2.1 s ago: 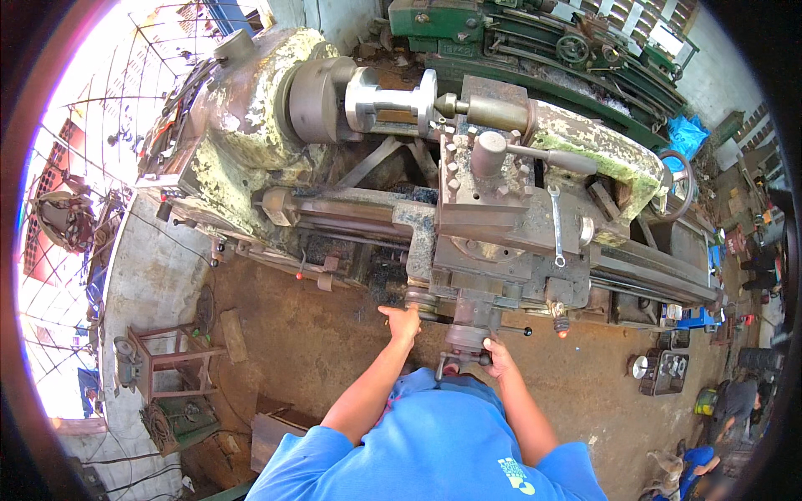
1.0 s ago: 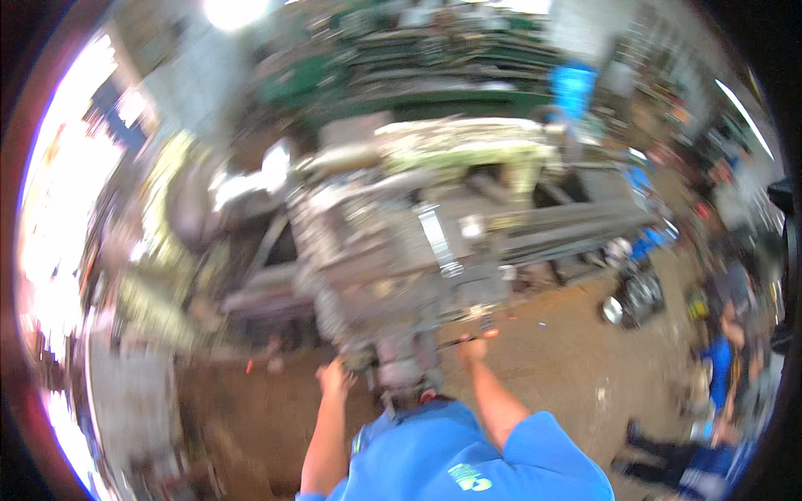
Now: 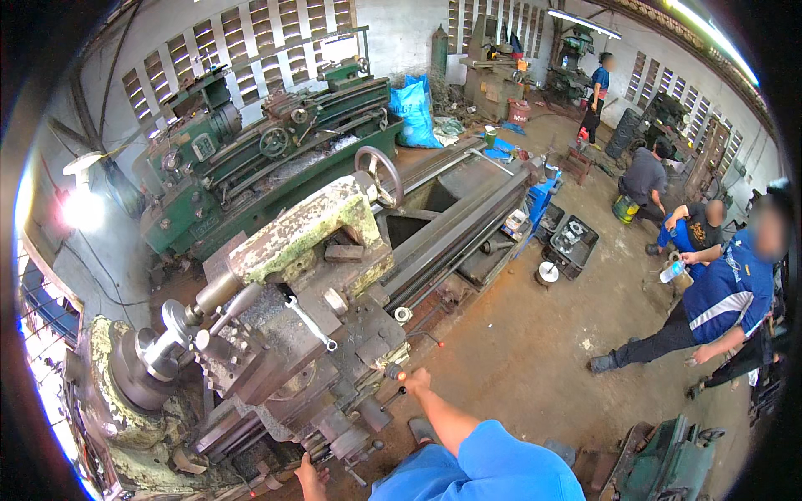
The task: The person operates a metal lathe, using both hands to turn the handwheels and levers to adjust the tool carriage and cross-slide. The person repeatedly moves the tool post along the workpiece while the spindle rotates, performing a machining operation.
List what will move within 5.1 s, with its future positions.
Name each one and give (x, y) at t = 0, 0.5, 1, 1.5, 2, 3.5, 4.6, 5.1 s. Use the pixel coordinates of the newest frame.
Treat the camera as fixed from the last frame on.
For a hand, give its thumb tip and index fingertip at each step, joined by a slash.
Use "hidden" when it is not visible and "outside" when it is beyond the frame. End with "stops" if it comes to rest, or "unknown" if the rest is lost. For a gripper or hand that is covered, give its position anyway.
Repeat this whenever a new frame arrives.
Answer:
orange-tipped feed lever: (396, 372) (364, 352) stops
right hand: (405, 376)/(409, 379) (367, 344)/(372, 341) (370, 342)/(375, 341) (371, 343)/(376, 342) (370, 344)/(375, 341) (370, 345)/(375, 342) (362, 346)/(369, 345) (362, 343)/(369, 343)

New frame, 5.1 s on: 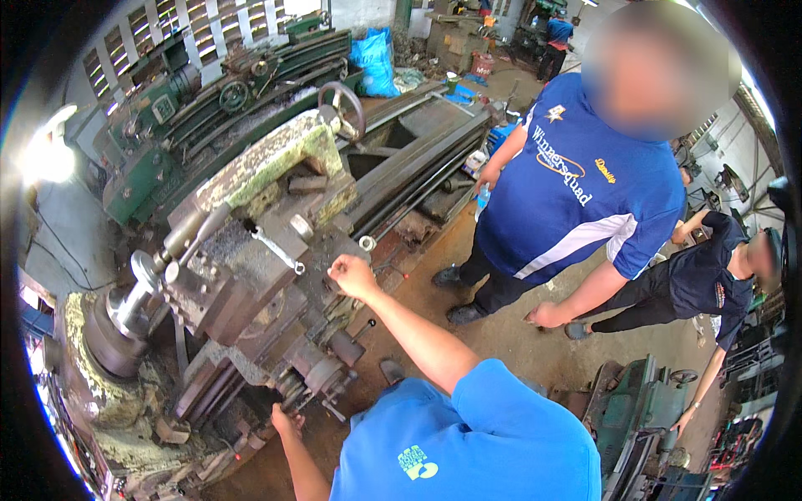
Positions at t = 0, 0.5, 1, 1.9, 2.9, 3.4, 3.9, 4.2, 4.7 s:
orange-tipped feed lever: (337, 276) (338, 274) (339, 272) (349, 271) (340, 275) (339, 273) (339, 268) (346, 269) (350, 264)
left hand: (276, 403)/(284, 405) (275, 404)/(284, 406) (275, 404)/(285, 406) (297, 391)/(282, 416) (289, 397)/(276, 417) (287, 395)/(275, 417) (283, 393)/(277, 414) (285, 389)/(279, 415) (300, 414)/(293, 423)

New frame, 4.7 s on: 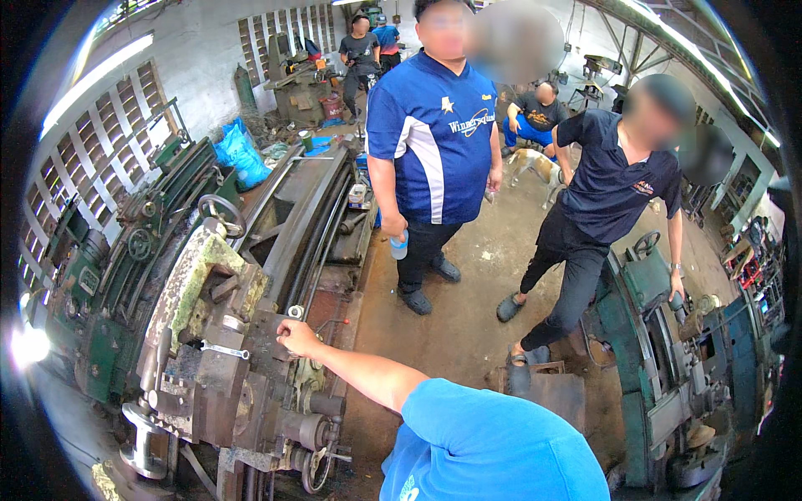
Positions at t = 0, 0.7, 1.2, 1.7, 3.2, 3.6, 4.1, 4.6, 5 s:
large metal carriage handwheel: (317, 470) (313, 470) (309, 463) (321, 462) (330, 457) stops
orange-tipped feed lever: (287, 334) (283, 350) (293, 354) (294, 345) (297, 335) (299, 332) stops
lathe carriage with tool post: (217, 408) (217, 408) (221, 403) (220, 414) (233, 395) (236, 393) (236, 394) stops
left hand: (328, 480)/(329, 493) (315, 474)/(310, 487) (313, 457)/(304, 489) (312, 453)/(311, 492) (320, 467)/(325, 485) outside (321, 476)/(309, 490) (319, 463)/(313, 491) (322, 483)/(323, 500)
right hand: (279, 340)/(281, 334) (281, 356)/(278, 349) (288, 357)/(286, 350) (286, 350)/(288, 345) (288, 340)/(289, 335) (289, 337)/(292, 332) stops

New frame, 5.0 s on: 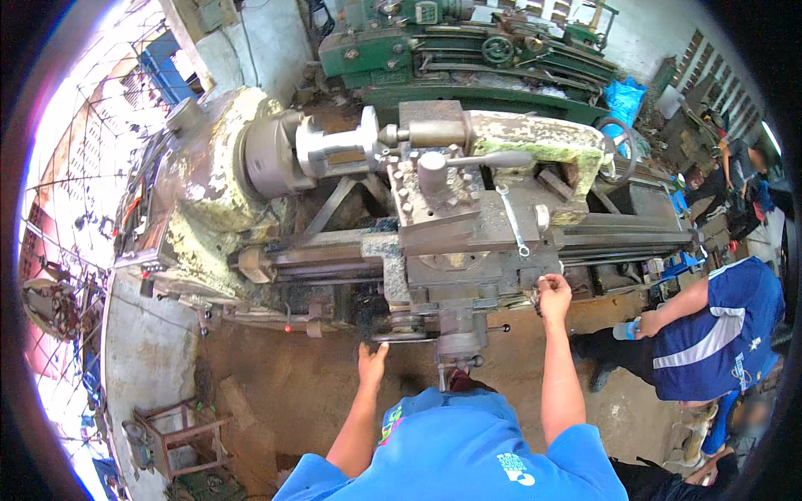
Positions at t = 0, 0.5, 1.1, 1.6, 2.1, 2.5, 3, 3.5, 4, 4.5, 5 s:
orange-tipped feed lever: (544, 288) (544, 309) (542, 310) (542, 310) (542, 310) (543, 311) (544, 296) stops
left hand: (385, 345)/(360, 344) (391, 329)/(383, 336) (385, 330)/(380, 340) (383, 329)/(378, 339) (384, 330)/(384, 339) (387, 328)/(389, 336) (390, 332)/(394, 336) (381, 331)/(378, 338) (387, 329)/(381, 335) stops
right hand: (541, 279)/(543, 280) (569, 296)/(567, 297) (514, 320)/(507, 326) (515, 321)/(507, 326) (520, 321)/(512, 327) (554, 298)/(551, 302) (545, 287)/(547, 290) stops

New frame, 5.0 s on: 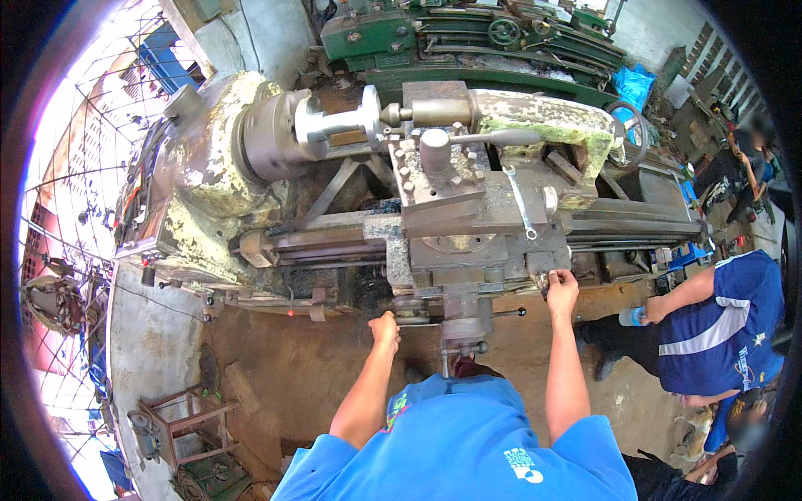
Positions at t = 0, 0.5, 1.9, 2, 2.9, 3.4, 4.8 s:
orange-tipped feed lever: (554, 282) (554, 280) (554, 280) (554, 280) (557, 280) (544, 276) (549, 299)
left hand: (392, 312)/(388, 318) (388, 313)/(389, 319) (390, 314)/(392, 319) (390, 314)/(392, 319) (392, 313)/(394, 319) (378, 308)/(381, 316) (372, 318)/(382, 319)
right hand: (553, 271)/(554, 273) (553, 272)/(553, 275) (554, 272)/(555, 275) (554, 272)/(554, 275) (555, 272)/(555, 276) (548, 272)/(547, 273) (509, 291)/(514, 286)

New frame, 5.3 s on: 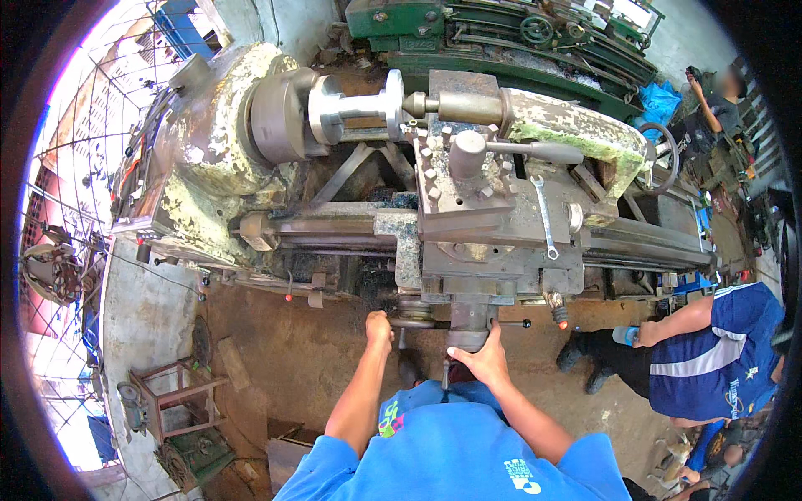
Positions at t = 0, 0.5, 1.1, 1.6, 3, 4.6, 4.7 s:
orange-tipped feed lever: (560, 316) (560, 316) (560, 316) (560, 316) (560, 316) (566, 290) (566, 290)
thin lever with black ball knob: (525, 323) (525, 323) (525, 323) (525, 323) (509, 330) (520, 325) (520, 325)
left hand: (383, 312)/(386, 315) (382, 314)/(387, 317) (396, 314)/(398, 320) (398, 315)/(388, 319) (425, 327)/(371, 317) (400, 310)/(391, 316) (399, 310)/(392, 316)
right hand: (452, 349)/(495, 320) (464, 348)/(482, 323) (475, 346)/(484, 321) (465, 342)/(481, 320) (512, 321)/(509, 324) (564, 283)/(568, 286) (564, 282)/(569, 286)

